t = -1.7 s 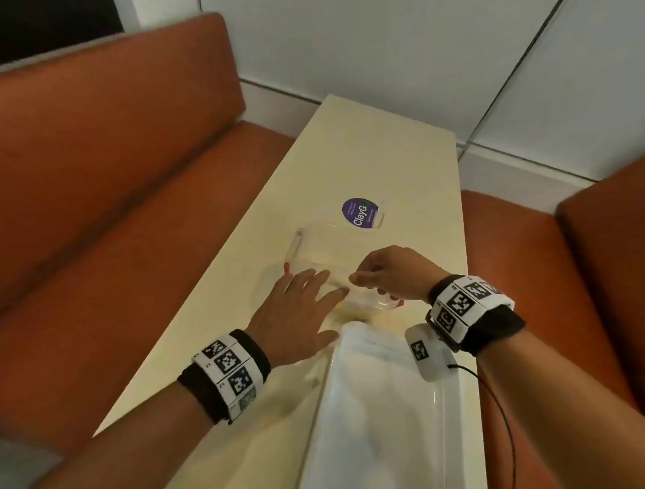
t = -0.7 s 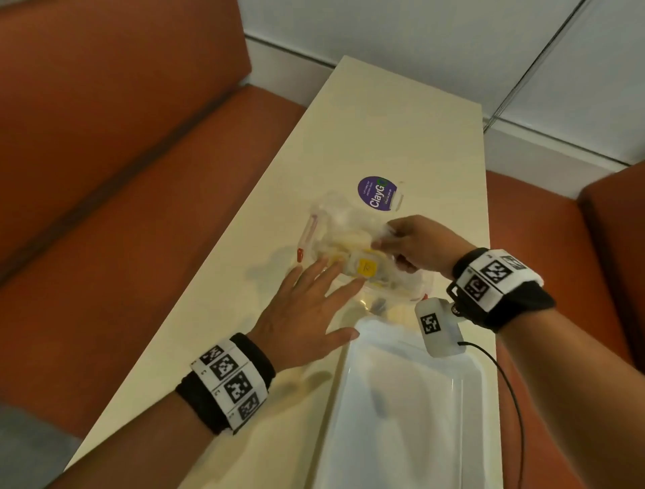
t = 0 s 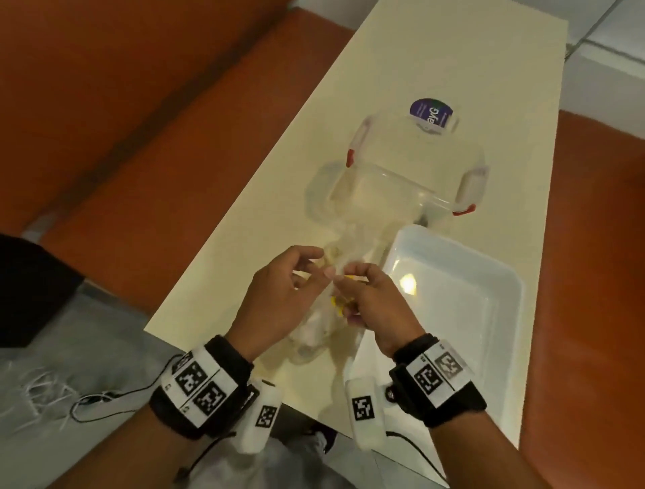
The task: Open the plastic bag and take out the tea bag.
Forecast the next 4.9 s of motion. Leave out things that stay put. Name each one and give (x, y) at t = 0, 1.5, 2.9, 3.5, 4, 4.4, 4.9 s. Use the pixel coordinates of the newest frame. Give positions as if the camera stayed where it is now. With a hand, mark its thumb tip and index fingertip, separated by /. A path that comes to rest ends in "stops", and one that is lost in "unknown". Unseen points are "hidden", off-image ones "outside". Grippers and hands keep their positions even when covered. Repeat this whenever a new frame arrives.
clear plastic bag of tea bags: (324, 300) (337, 311) (350, 297) (331, 291) (336, 288) (325, 274) (335, 277)
left hand: (331, 268)/(325, 252) (345, 274)/(343, 276) (349, 250)/(369, 259) (289, 218)/(276, 225) (307, 236)/(307, 253) (279, 221)/(274, 222) (277, 233)/(277, 257)
right hand: (336, 277)/(341, 273) (337, 295)/(348, 269) (371, 268)/(362, 263) (408, 259)/(407, 263) (401, 231)/(417, 246) (409, 280)/(425, 282) (399, 249)/(409, 260)

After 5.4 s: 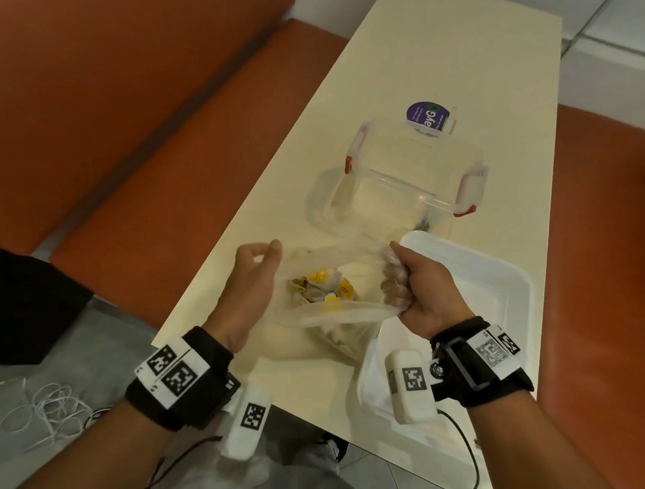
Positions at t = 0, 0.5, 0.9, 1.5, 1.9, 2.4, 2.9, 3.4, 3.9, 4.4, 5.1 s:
clear plastic bag of tea bags: (333, 294) (334, 301) (318, 284) (322, 284) (333, 285) (326, 277) (328, 284) (324, 289) (318, 277) (322, 284) (319, 279)
left hand: (278, 237)/(275, 246) (314, 251)/(321, 250) (275, 255)/(276, 250) (277, 260)/(275, 242) (333, 242)/(325, 255) (286, 243)/(278, 245) (283, 252)/(290, 262) (308, 255)/(328, 232) (284, 244)/(314, 221) (298, 281)/(327, 251) (336, 308)/(350, 286)
right hand: (390, 245)/(395, 262) (378, 291)/(394, 276) (392, 281)/(383, 283) (383, 250)/(396, 263) (366, 235)/(375, 251) (398, 263)/(389, 265) (386, 230)/(375, 246) (346, 270)/(357, 227) (336, 293)/(360, 248) (322, 317)/(366, 261) (328, 337)/(353, 306)

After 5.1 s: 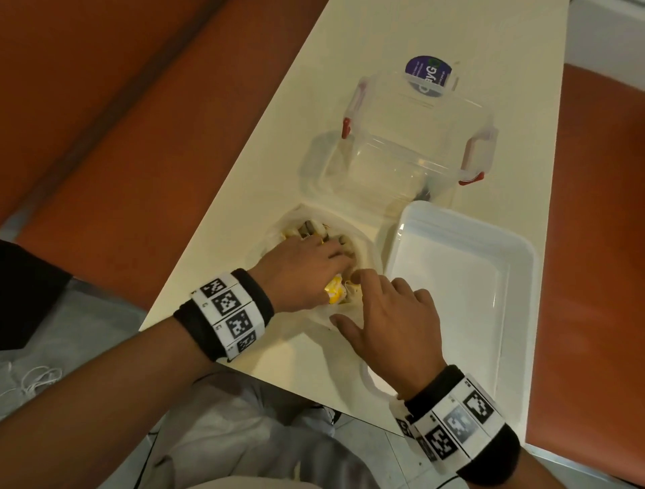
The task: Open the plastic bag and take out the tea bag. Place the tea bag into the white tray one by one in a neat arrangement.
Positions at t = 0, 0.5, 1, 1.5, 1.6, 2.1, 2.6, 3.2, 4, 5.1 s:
clear plastic bag of tea bags: (321, 257) (330, 269) (332, 274) (338, 277) (335, 278) (342, 260) stops
bunch of tea bags: hidden (328, 274) (319, 241) (320, 231) (318, 234) (331, 249) (395, 276) (422, 261) (379, 268) (383, 259)
tea bag with yellow tag: hidden hidden hidden hidden hidden hidden (428, 275) (454, 233) (419, 232) (423, 224)
left hand: (337, 286)/(351, 262) (329, 282)/(326, 269) (324, 228)/(320, 223) (315, 207)/(330, 204) (318, 212)/(329, 208) (353, 234)/(346, 231) (425, 275)/(423, 263) (457, 247)/(447, 240) (406, 273)/(385, 254) (393, 235)/(403, 236)
right hand: (331, 317)/(355, 284) (340, 332)/(355, 311) (344, 330)/(355, 316) (343, 316)/(348, 299) (343, 317)/(347, 303) (358, 295)/(354, 288) (436, 266)/(432, 274) (463, 233)/(458, 233) (425, 235)/(422, 240) (444, 230)/(441, 227)

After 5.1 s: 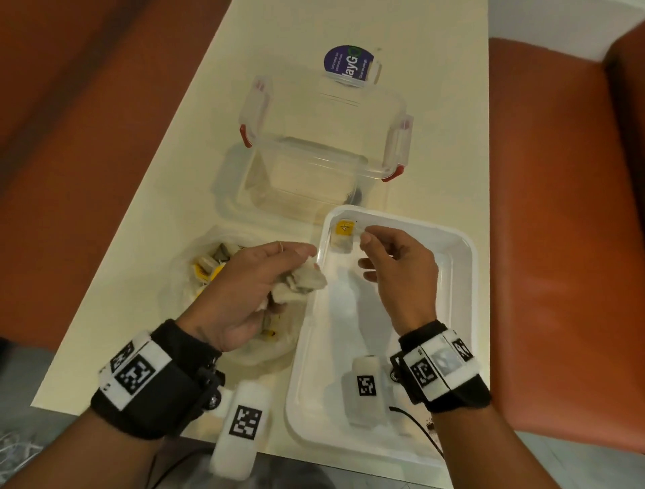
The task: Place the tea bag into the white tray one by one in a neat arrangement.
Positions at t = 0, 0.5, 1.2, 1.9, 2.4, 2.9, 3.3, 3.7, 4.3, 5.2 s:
bunch of tea bags: (297, 281) (314, 282) (308, 288) (320, 291) (297, 264) (325, 289) (324, 287) (324, 283) (288, 255) (316, 262)
tea bag with yellow tag: hidden (331, 269) (342, 275) (359, 283) (330, 261) (355, 278) (357, 274) (355, 273) (344, 246) (345, 240)
left hand: (304, 252)/(317, 252) (333, 271)/(341, 231) (324, 229)/(331, 266) (362, 268)/(354, 271) (326, 243)/(325, 255) (366, 254)/(368, 265) (358, 260)/(360, 263) (347, 258)/(354, 263) (315, 250)/(320, 248) (322, 249)/(326, 214)
right hand: (369, 235)/(367, 231) (360, 255)/(348, 251) (339, 280)/(343, 247) (362, 287)/(353, 253) (374, 273)/(374, 280) (361, 266)/(369, 299) (361, 277)/(370, 290) (359, 271)/(360, 267) (344, 246)/(352, 243) (357, 234)/(368, 238)

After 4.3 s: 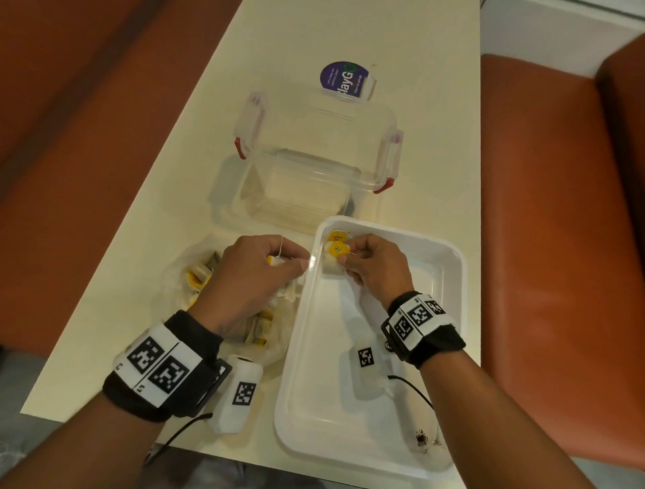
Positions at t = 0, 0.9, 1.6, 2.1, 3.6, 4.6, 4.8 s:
bunch of tea bags: (279, 264) (306, 271) (297, 279) (278, 278) (281, 274) (283, 297) (305, 273)
pale tea bag: hidden (320, 265) (334, 283) (335, 271) (331, 260) stops
pale tea bag: hidden hidden hidden hidden (301, 265) (334, 261) (341, 261)
left hand: (306, 260)/(310, 258) (311, 259)/(317, 225) (330, 278)/(337, 270) (315, 285)/(302, 271) (290, 252)/(300, 229) (321, 238)/(336, 244) (324, 252)/(329, 244)
right hand: (336, 256)/(344, 253) (348, 244)/(359, 248) (338, 281)/(338, 277) (338, 279)/(341, 281) (336, 258)/(351, 256) (346, 261)/(342, 263) (352, 259)/(348, 258)

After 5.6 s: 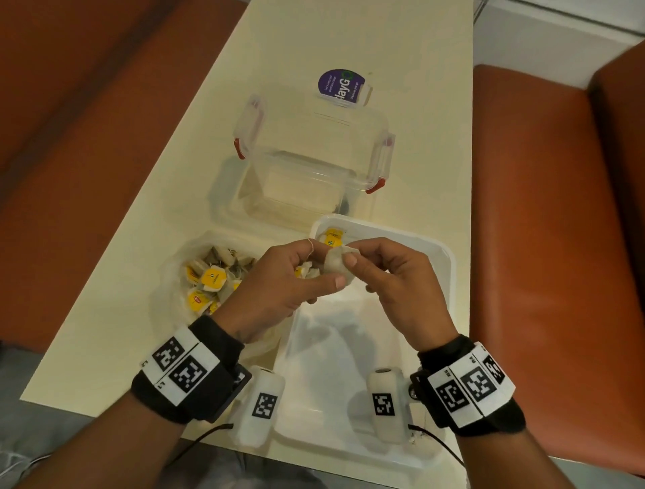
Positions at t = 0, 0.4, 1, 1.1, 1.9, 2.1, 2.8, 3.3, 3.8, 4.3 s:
bunch of tea bags: (304, 270) (275, 276) (280, 294) (281, 293) (291, 276) (286, 289) hidden hidden hidden hidden
pale tea bag: (340, 265) (331, 268) (322, 274) (322, 274) stops
pale tea bag: hidden hidden hidden hidden (299, 274) (308, 276) (334, 258) (326, 277) (332, 278) (324, 282)
left hand: (342, 274)/(341, 260) (311, 273)/(307, 266) (296, 277)/(297, 266) (297, 276)/(299, 266) (294, 280)/(302, 236) (298, 275)/(313, 241) (331, 273)/(330, 263) (327, 283)/(323, 277) (287, 267)/(286, 275) (282, 264)/(279, 275)
right hand: (350, 256)/(345, 252) (348, 263)/(349, 265) (330, 267)/(337, 265) (332, 268)/(338, 263) (324, 258)/(328, 251) (305, 300)/(301, 269) (344, 264)/(339, 262) (338, 273)/(339, 272) (347, 277)/(349, 277) (332, 280)/(337, 277)

